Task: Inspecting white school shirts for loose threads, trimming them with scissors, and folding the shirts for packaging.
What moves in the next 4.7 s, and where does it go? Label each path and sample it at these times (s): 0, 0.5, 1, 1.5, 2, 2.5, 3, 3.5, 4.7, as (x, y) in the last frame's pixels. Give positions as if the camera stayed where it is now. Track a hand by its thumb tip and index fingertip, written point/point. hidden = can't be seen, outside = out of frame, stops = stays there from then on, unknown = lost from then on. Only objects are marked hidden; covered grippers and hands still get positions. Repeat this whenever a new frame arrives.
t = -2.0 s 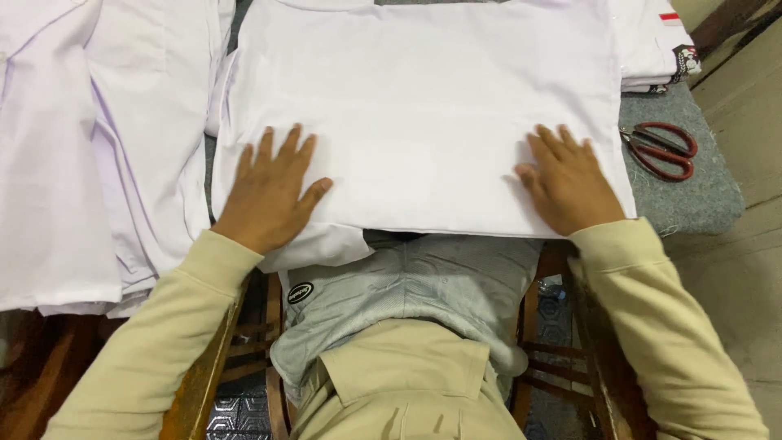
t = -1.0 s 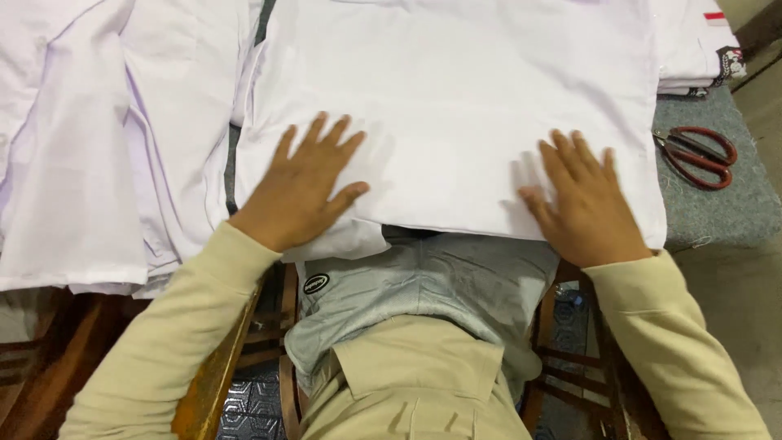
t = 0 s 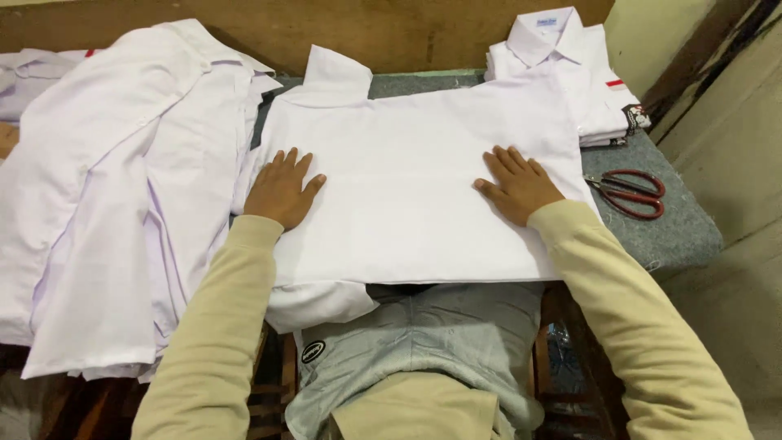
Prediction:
left hand: (322, 178)/(308, 160) (319, 179)/(306, 163) (348, 202)/(338, 169) (315, 282)/(316, 240) (288, 259)/(276, 218) (285, 114)/(261, 101) (294, 103)/(274, 97) (303, 108)/(291, 85) (534, 133)/(537, 144)
right hand: (477, 183)/(486, 158) (495, 185)/(498, 163) (494, 190)/(496, 169) (499, 246)/(494, 216) (547, 237)/(546, 206) (555, 99)/(573, 94) (554, 79)/(565, 87) (569, 111)/(574, 113) (573, 180)/(575, 163)

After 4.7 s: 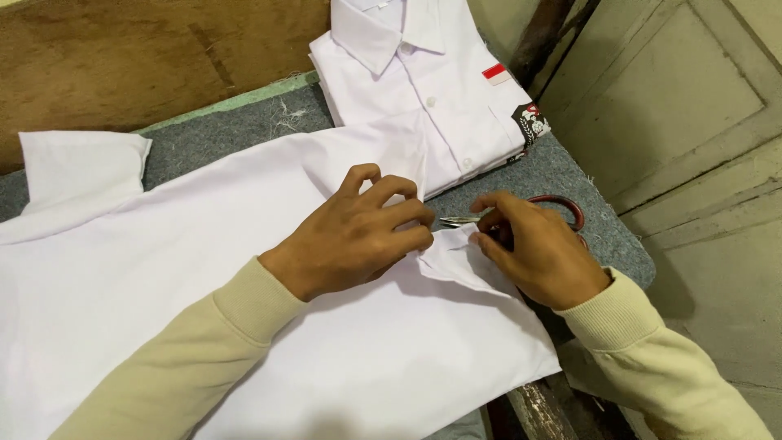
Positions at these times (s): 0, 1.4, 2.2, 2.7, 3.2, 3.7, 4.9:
white short-sleeved school shirt: (263, 312) (260, 304) (268, 313) (270, 310) (266, 308) (253, 320) (253, 336)
left hand: (406, 217)/(414, 240) (450, 205)/(455, 163) (248, 331)/(240, 274) (216, 342)/(214, 289) (213, 348)/(210, 293) (197, 372)/(176, 302) (98, 330)/(71, 275)
right hand: (477, 243)/(473, 212) (481, 213)/(455, 221) (464, 214)/(457, 217) (478, 206)/(496, 234) (480, 211)/(496, 191) (464, 222)/(498, 192) (409, 150)/(412, 127)

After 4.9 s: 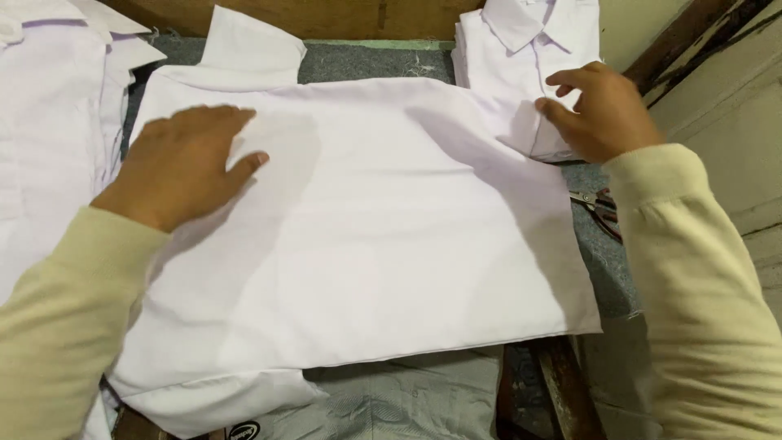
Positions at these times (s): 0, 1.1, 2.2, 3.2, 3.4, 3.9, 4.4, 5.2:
white short-sleeved school shirt: (354, 220) (366, 207) (370, 213) (363, 219) (377, 212) (379, 249) (383, 254) (368, 237)
left hand: (259, 160)/(248, 115) (167, 54)/(175, 56) (266, 95)/(212, 67) (200, 56)/(195, 55) (158, 8)/(144, 13) (125, 166)/(111, 186) (121, 251)/(136, 246) (186, 165)/(152, 106)
right hand: (541, 105)/(544, 92) (476, 99)/(494, 60) (449, 93)/(484, 60) (431, 77)/(448, 71) (486, 83)/(491, 74) (556, 178)/(552, 167) (533, 208)/(527, 184) (572, 118)/(581, 109)

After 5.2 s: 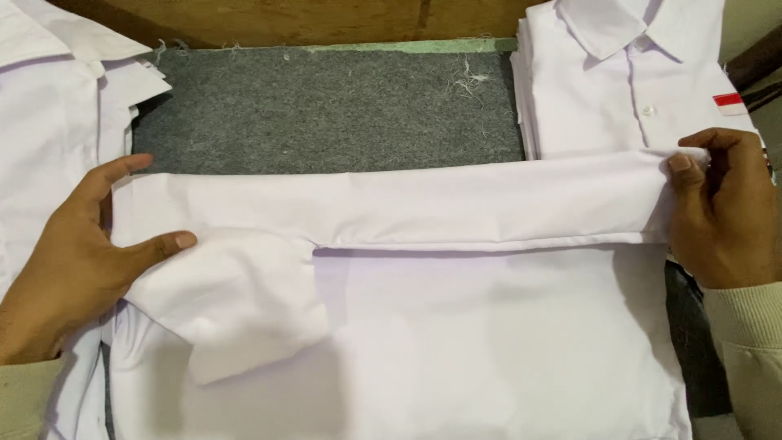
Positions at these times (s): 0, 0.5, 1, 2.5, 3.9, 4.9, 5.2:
white short-sleeved school shirt: (403, 299) (401, 299) (432, 291) (414, 292) (421, 289) (427, 289) (416, 331)
left hand: (189, 236)/(150, 159) (231, 304)/(168, 159) (162, 313)/(111, 251) (133, 177)/(119, 142) (237, 269)/(233, 183) (137, 179)/(130, 163) (205, 349)/(206, 285)
right hand: (681, 156)/(695, 143) (620, 182)/(681, 145) (637, 207)/(636, 203) (522, 153)/(554, 147) (538, 232)/(559, 151) (238, 336)/(233, 243) (283, 353)/(269, 289)

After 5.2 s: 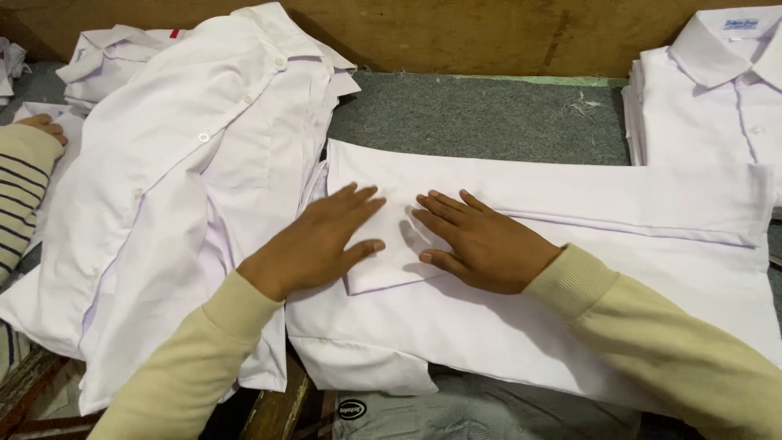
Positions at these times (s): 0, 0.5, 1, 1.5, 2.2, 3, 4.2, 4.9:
white short-sleeved school shirt: (525, 263) (515, 273) (521, 272) (524, 269) (528, 266) (511, 272) (530, 267) (518, 268)
left hand: (372, 236)/(378, 199) (332, 263)/(361, 244) (341, 256)/(347, 246) (345, 223)/(338, 199) (337, 229)/(328, 206) (374, 221)/(368, 177) (305, 354)/(313, 342) (329, 318)/(336, 290)
right hand: (422, 254)/(412, 217) (455, 245)/(434, 234) (449, 209)/(439, 206) (439, 198)/(440, 195) (444, 204)/(441, 198) (492, 213)/(500, 177) (730, 412)/(718, 359) (761, 370)/(758, 319)

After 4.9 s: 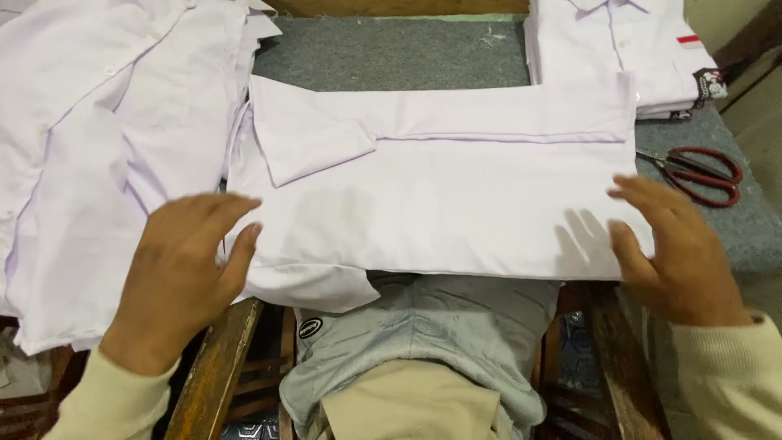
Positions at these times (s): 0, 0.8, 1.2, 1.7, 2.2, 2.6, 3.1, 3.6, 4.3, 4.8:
left hand: (257, 229)/(260, 204) (331, 83)/(309, 61) (330, 82)/(307, 54) (533, 232)/(551, 198) (553, 384)/(586, 398) (532, 372)/(534, 364) outside (447, 210)/(454, 186) (347, 121)/(341, 105) (344, 123)/(334, 105)
right hand: (609, 228)/(608, 190) (548, 89)/(571, 64) (547, 94)/(570, 66) (486, 114)/(488, 102) (490, 116)/(492, 101) (490, 118)/(491, 105) (484, 112)/(492, 103) (440, 117)/(444, 100) (442, 154)/(445, 151) (415, 178)/(420, 137)

